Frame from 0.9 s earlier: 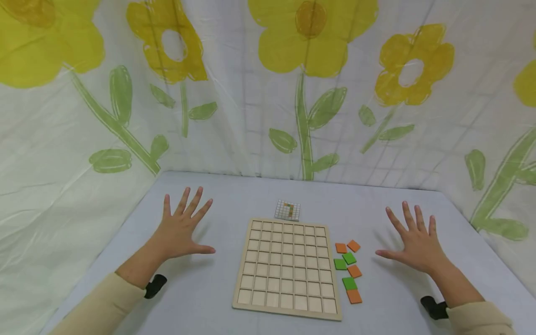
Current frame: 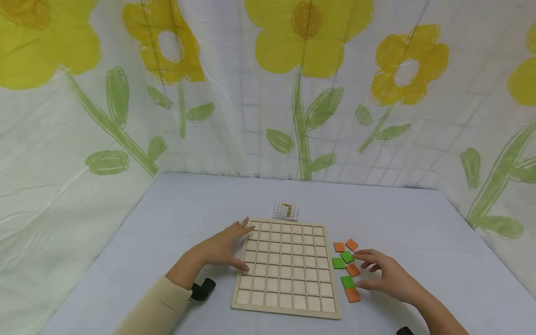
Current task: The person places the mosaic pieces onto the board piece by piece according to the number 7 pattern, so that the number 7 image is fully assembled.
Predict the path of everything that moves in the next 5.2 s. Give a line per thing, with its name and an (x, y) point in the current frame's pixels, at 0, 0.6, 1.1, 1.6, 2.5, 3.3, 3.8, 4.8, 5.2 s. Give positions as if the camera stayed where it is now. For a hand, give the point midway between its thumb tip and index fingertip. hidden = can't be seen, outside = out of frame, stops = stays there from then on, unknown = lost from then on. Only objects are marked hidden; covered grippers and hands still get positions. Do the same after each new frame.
orange square tile: (353, 295) (353, 295) (352, 295) (352, 296) (329, 264) (286, 241) (275, 226) (275, 234) (276, 235)
right hand: (349, 269) (351, 293) (352, 296) (351, 297) (327, 267) (285, 242) (273, 229) (273, 236) (273, 236)

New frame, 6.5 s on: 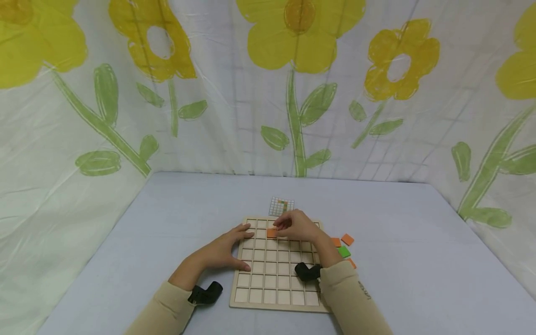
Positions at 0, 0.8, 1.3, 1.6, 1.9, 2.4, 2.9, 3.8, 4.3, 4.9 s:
green square tile: (342, 275) (342, 275) (342, 275) (342, 275) (342, 275) (344, 275) (345, 276) (339, 264) (324, 252) (301, 237)
right hand: (271, 231) (308, 243) (330, 263) (337, 270) (340, 275) (340, 276) (341, 278) (338, 266) (324, 255) (299, 239)

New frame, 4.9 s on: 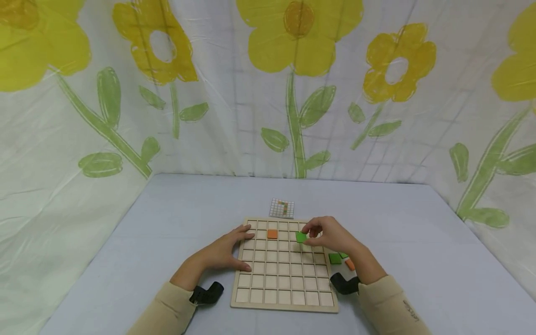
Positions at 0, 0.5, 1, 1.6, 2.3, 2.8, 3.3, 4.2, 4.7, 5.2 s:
green square tile: (301, 237) (289, 232) (282, 231) stops
right hand: (299, 240) (286, 233) (279, 233) stops

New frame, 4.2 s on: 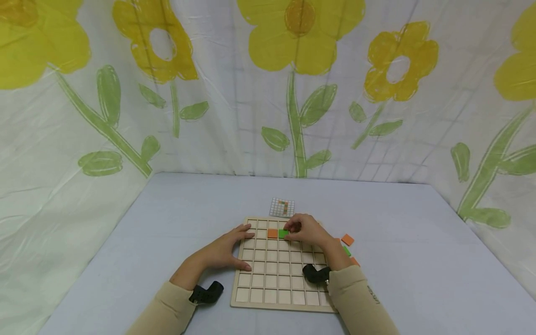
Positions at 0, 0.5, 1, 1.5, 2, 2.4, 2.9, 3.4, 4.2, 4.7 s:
right hand: (281, 235) (281, 235) (280, 234) (293, 234) (319, 242) (333, 252) (348, 260) (350, 262) stops

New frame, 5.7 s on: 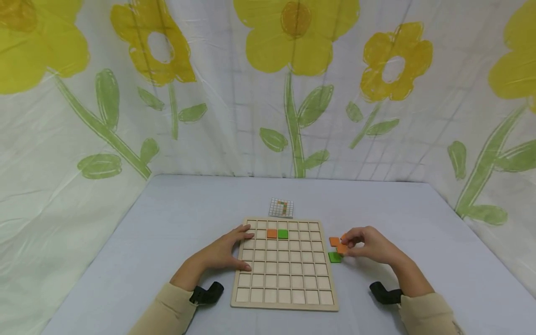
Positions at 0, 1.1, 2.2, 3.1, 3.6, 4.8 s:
orange square tile: (342, 248) (306, 235) (294, 232) stops
right hand: (340, 251) (305, 235) (292, 233) stops

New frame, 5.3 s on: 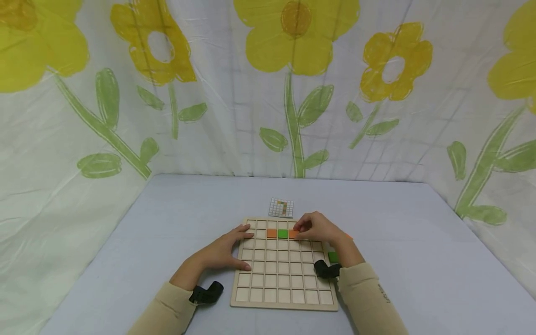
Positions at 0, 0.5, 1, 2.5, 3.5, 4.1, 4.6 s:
green square tile: hidden (342, 251) (342, 251) (343, 252) (334, 244) (316, 241) (303, 240)
right hand: (291, 235) (301, 232) (323, 240) (341, 253) (332, 247) (314, 243) (300, 243)

